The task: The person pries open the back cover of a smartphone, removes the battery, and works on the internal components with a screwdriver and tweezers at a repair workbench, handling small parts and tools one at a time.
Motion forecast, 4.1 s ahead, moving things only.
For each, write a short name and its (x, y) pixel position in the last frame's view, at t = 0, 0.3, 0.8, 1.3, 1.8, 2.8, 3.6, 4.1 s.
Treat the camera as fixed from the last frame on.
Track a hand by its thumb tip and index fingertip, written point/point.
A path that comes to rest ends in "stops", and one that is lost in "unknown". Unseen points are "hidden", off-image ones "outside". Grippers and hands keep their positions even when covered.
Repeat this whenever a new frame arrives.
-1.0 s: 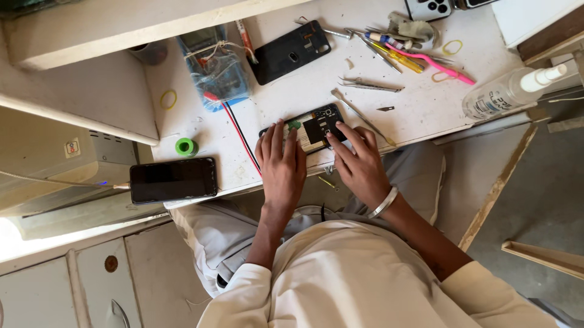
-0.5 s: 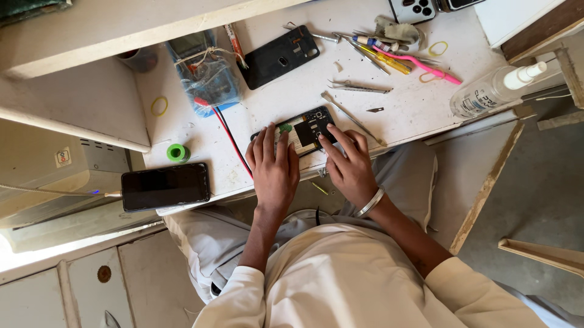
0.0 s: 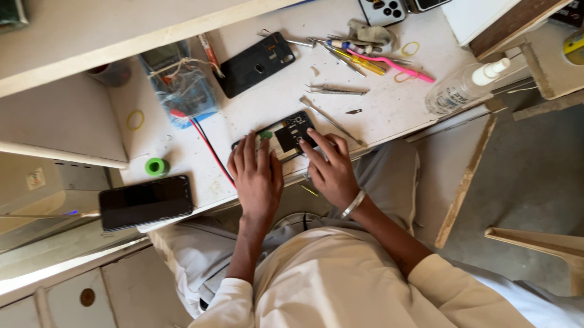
left hand: (272, 153)/(264, 138) (271, 154)/(264, 138) (272, 154)/(263, 138) (272, 154)/(264, 138) (287, 158)/(266, 138) (289, 159)/(269, 135) (350, 215)/(358, 245) (286, 169)/(268, 131)

